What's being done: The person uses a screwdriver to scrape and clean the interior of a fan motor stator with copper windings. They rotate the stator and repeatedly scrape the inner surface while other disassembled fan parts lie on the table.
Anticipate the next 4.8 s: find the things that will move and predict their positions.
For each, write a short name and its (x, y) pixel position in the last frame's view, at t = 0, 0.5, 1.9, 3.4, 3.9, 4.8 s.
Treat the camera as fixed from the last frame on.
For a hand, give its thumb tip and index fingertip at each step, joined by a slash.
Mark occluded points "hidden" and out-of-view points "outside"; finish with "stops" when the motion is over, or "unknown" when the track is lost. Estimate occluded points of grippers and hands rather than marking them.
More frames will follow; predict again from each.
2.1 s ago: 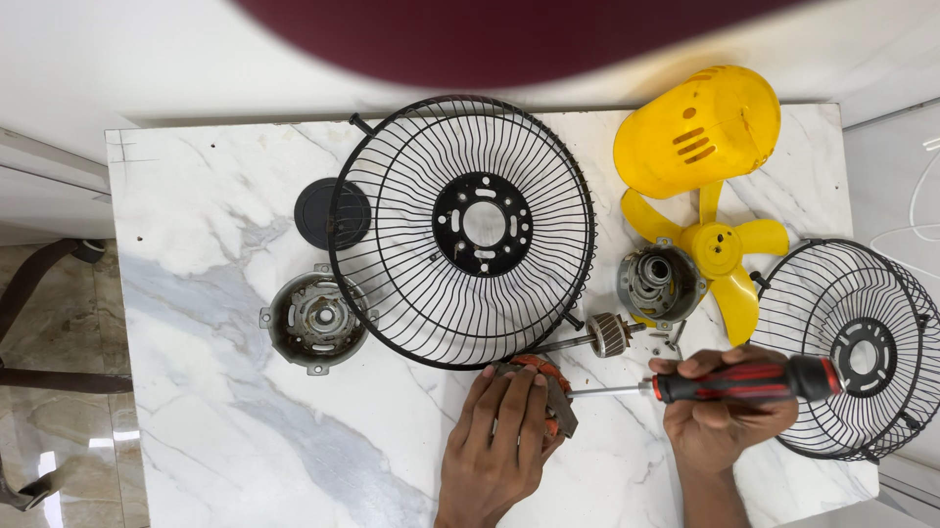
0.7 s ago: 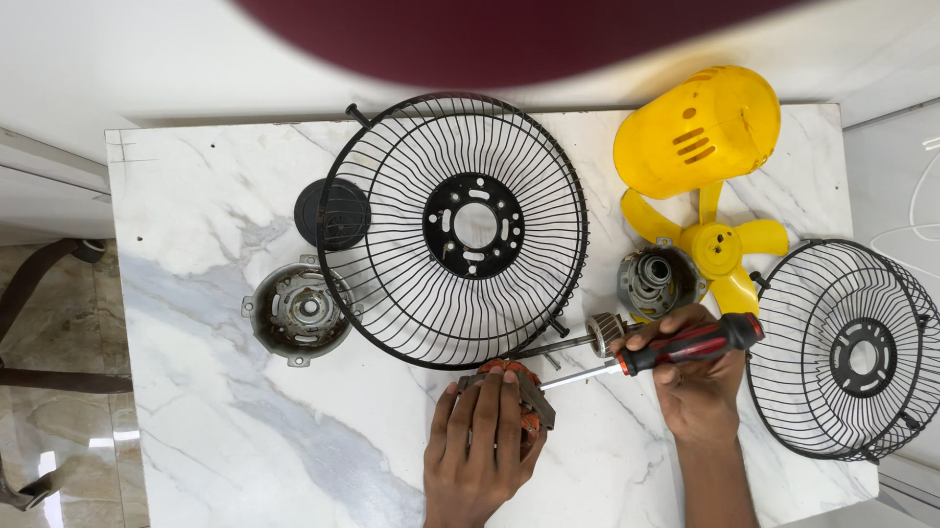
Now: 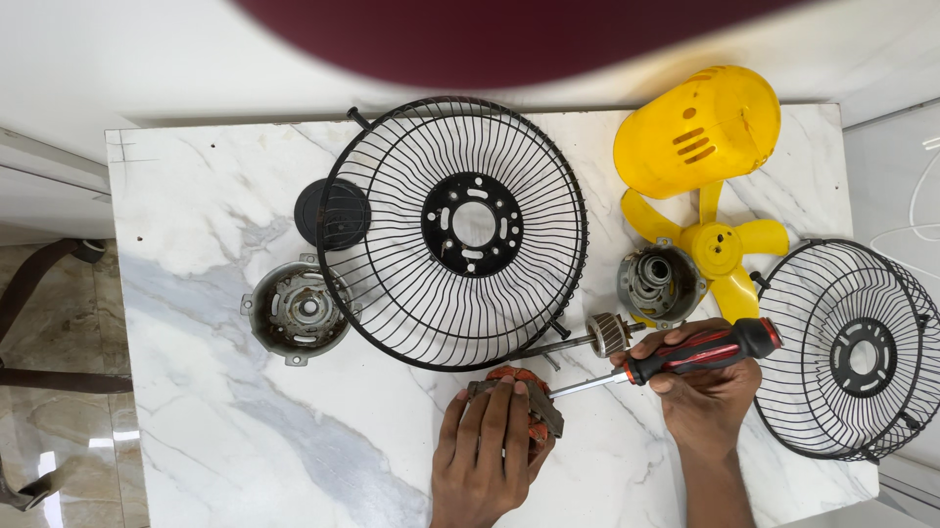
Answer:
copper-wound motor stator: (521, 411) (538, 420) (546, 428) (542, 422) (526, 434) (516, 433)
red and black screwdriver: (668, 361) (679, 377) (672, 407) (672, 389) (675, 381) (675, 418)
left hand: (551, 425)/(517, 389) (552, 446)/(525, 378) (563, 446)/(553, 398) (557, 443)/(548, 425) (546, 477)/(518, 418) (523, 473)/(505, 396)
right hand: (660, 377)/(676, 343) (728, 399)/(683, 361) (690, 429)/(686, 384) (698, 373)/(701, 375) (701, 395)/(704, 364) (690, 411)/(698, 386)

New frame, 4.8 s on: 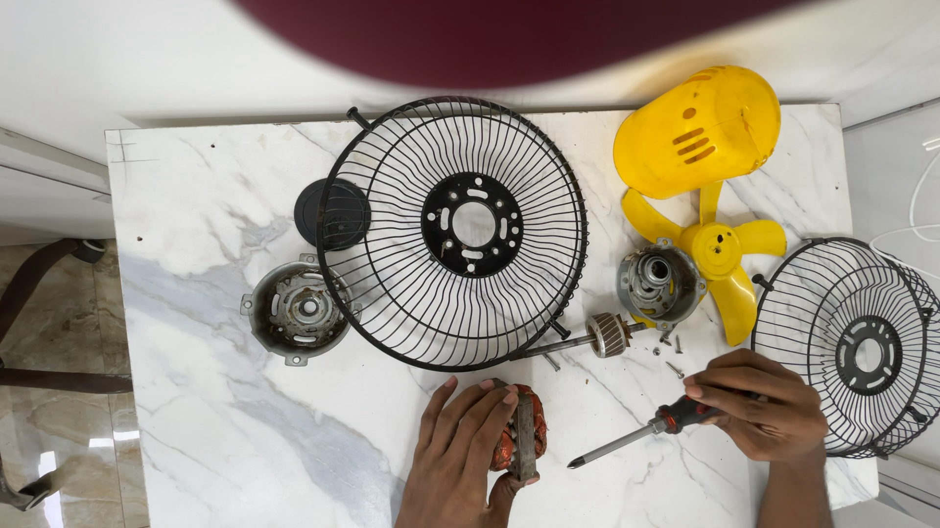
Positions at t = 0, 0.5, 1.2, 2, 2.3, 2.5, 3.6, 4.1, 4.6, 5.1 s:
copper-wound motor stator: (517, 431) (508, 431) (507, 430) (505, 427) (507, 427) (507, 432) (539, 441) (557, 424) (536, 423) (532, 421)
red and black screwdriver: (676, 417) (658, 408) (654, 404) (650, 416) (664, 370) (676, 364) (686, 341) (689, 342) (700, 354) (708, 356)
left hand: (524, 472)/(506, 395) (537, 472)/(492, 395) (529, 465)/(487, 395) (527, 466)/(486, 393) (524, 463)/(486, 392) (524, 468)/(488, 398) (560, 480)/(525, 407) (580, 474)/(547, 392) (537, 478)/(509, 393) (525, 467)/(490, 389)
right hand: (691, 410)/(699, 385) (677, 416)/(680, 384) (672, 410)/(675, 383) (677, 429)/(669, 392) (682, 384)/(697, 356) (694, 379)/(713, 351) (705, 364)/(723, 328) (706, 364)/(727, 329) (715, 375)/(726, 333) (733, 391)/(696, 351)

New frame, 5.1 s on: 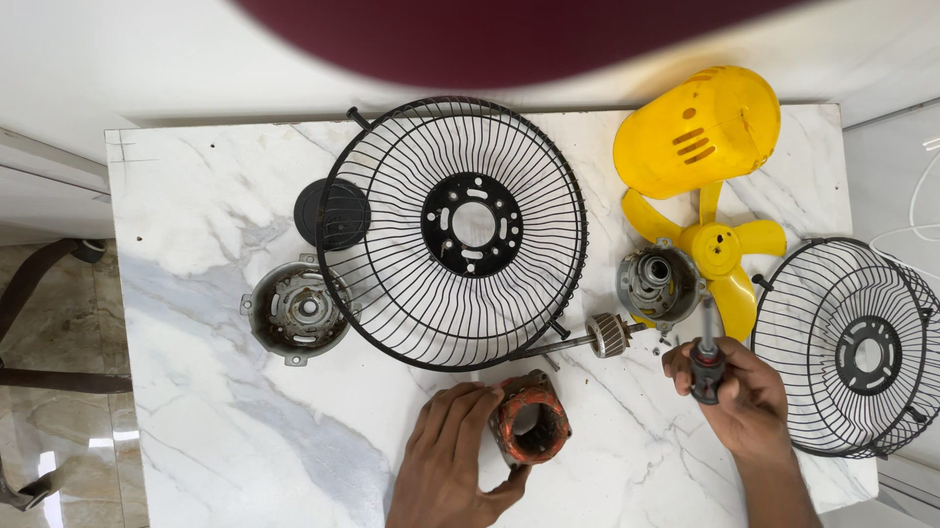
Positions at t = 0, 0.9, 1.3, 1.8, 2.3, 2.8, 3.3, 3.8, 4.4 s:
copper-wound motor stator: (530, 421) (557, 415) (551, 411) (557, 406) (551, 414) (550, 412) (557, 418) (551, 414) (549, 412)
red and black screwdriver: (707, 356) (720, 430) (723, 441) (705, 487) (742, 505) (712, 469) (715, 494) (701, 478) (710, 503)
left hand: (524, 468)/(489, 389) (559, 459)/(528, 374) (547, 456)/(514, 381) (569, 455)/(525, 372) (556, 451)/(517, 369) (557, 452)/(514, 368) (556, 431)/(537, 396) (539, 422)/(535, 402) (546, 418)/(540, 402)
right hand: (732, 392)/(694, 351) (659, 431)/(670, 402) (665, 449)/(681, 419) (638, 474)/(668, 446) (687, 474)/(724, 447) (647, 461)/(661, 437) (642, 467)/(666, 432) (629, 469)/(652, 433) (628, 483)/(656, 442)

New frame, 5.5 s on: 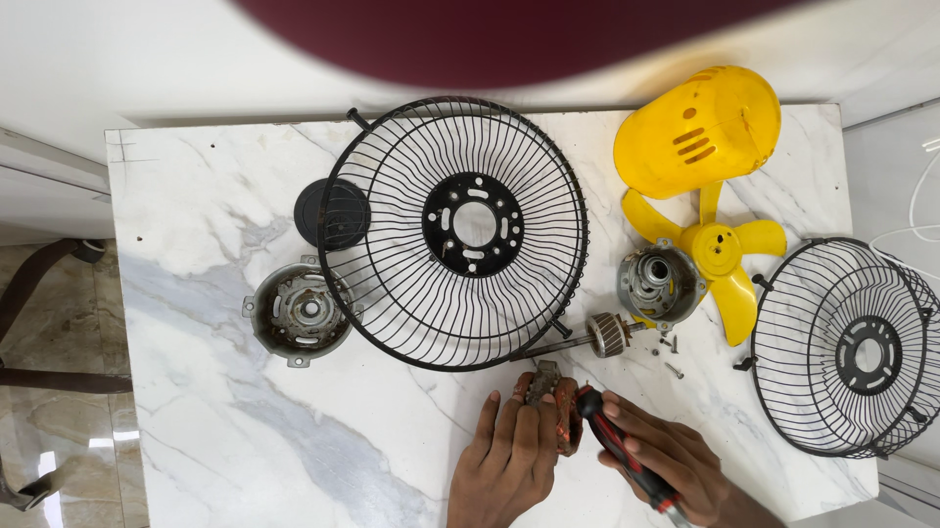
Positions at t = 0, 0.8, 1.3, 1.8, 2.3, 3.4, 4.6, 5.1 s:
copper-wound motor stator: (551, 409) (547, 410) (544, 411) (538, 412) (539, 412) (548, 411) (540, 408) (533, 421)
red and black screwdriver: (665, 502) (710, 476) (720, 449) (718, 458) (706, 465) (730, 419) (742, 426) (735, 430)
left hand: (552, 424)/(545, 402) (558, 445)/(516, 374) (555, 460)/(520, 386) (550, 445)/(501, 372) (551, 445)/(507, 375) (558, 440)/(526, 378) (563, 467)/(516, 409) (565, 454)/(508, 383)
right hand: (607, 460)/(637, 438) (632, 452)/(658, 421) (647, 441)/(666, 406) (650, 452)/(665, 418) (636, 453)/(656, 431) (662, 424)/(678, 389) (670, 425)/(690, 394) (663, 430)/(681, 397)

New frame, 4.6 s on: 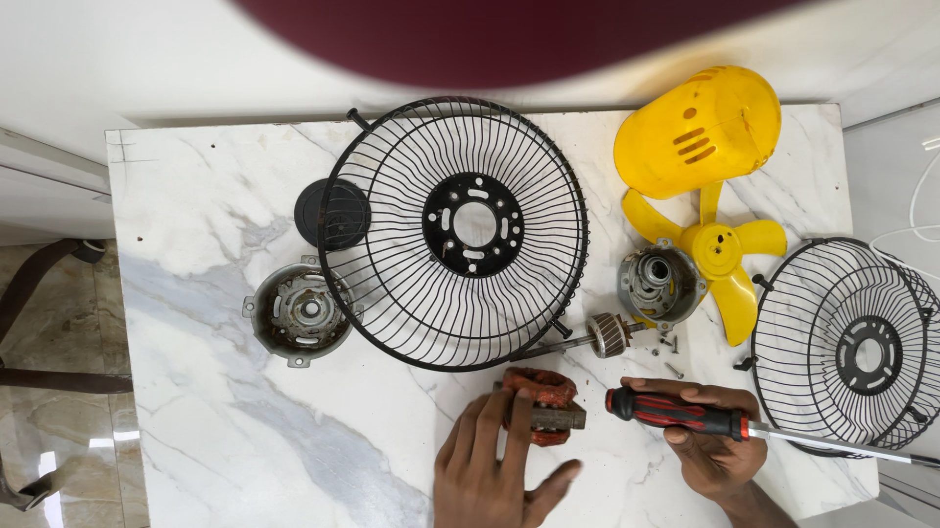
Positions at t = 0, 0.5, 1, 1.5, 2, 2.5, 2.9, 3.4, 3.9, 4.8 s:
copper-wound motor stator: (540, 408) (533, 421) (564, 428) (581, 428) (590, 435) (586, 435) (584, 437) stops
red and black screwdriver: (742, 427) (735, 430) (778, 479) (727, 446) (785, 488) (759, 458) (792, 469) (729, 445) (769, 493) (718, 465)
left hand: (563, 467)/(516, 409) (565, 454)/(508, 383) (575, 478)/(551, 391) (578, 478)/(567, 386) (584, 480)/(583, 395) (579, 476)/(577, 395) (578, 476)/(576, 397) (572, 476)/(567, 393) (575, 482)/(578, 400) (569, 480)/(568, 398)
right hand: (670, 425)/(690, 395) (663, 430)/(681, 398) (719, 481)/(726, 431) (654, 442)/(672, 399) (695, 473)/(711, 420) (697, 464)/(700, 424) (722, 468)/(726, 426) (658, 446)/(659, 411) (694, 490)/(681, 438) (644, 451)/(656, 418)

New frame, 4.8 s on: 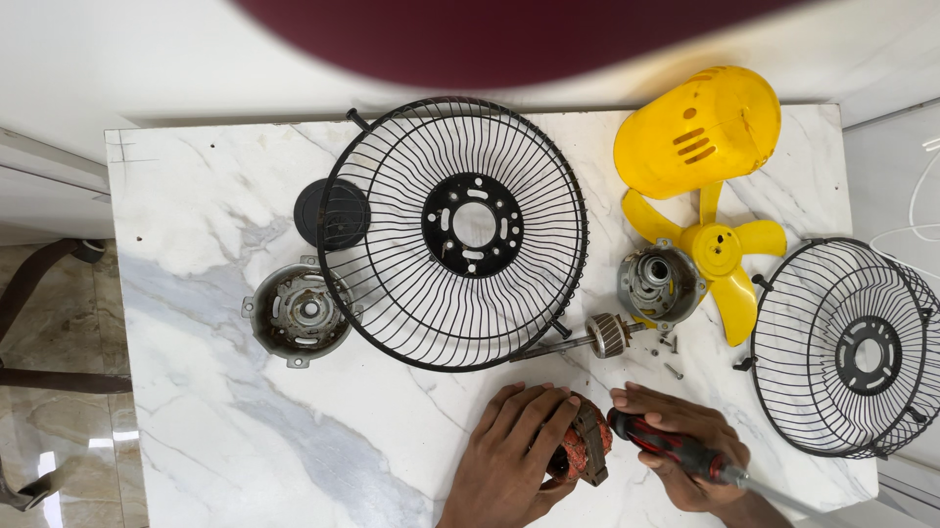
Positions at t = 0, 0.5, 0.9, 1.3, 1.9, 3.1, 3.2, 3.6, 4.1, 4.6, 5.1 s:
copper-wound motor stator: (579, 440) (564, 435) (573, 445) (571, 447) (570, 448) (574, 447) (574, 447) (569, 446) (557, 440) (551, 426) (566, 436)
red and black screwdriver: (720, 468) (735, 471) (759, 479) (719, 478) (741, 502) (700, 510) (716, 504) (746, 488) (754, 478) (752, 470) (738, 424)
left hand: (570, 482)/(569, 401) (565, 483)/(556, 393) (560, 494)/(577, 405) (563, 494)/(575, 408) (564, 497)/(574, 408) (566, 497)/(578, 407) (566, 497)/(578, 406) (568, 497)/(561, 406) (570, 482)/(548, 406) (557, 462)/(514, 394) (581, 496)/(522, 404)
right hand: (645, 453)/(658, 421) (669, 456)/(677, 422) (717, 471)/(696, 426) (676, 482)/(657, 444) (742, 516)/(676, 479) (644, 486)/(655, 453) (663, 473)/(671, 442) (690, 477)/(695, 446) (683, 470)/(709, 441) (686, 460)/(714, 434) (682, 430)/(716, 403)

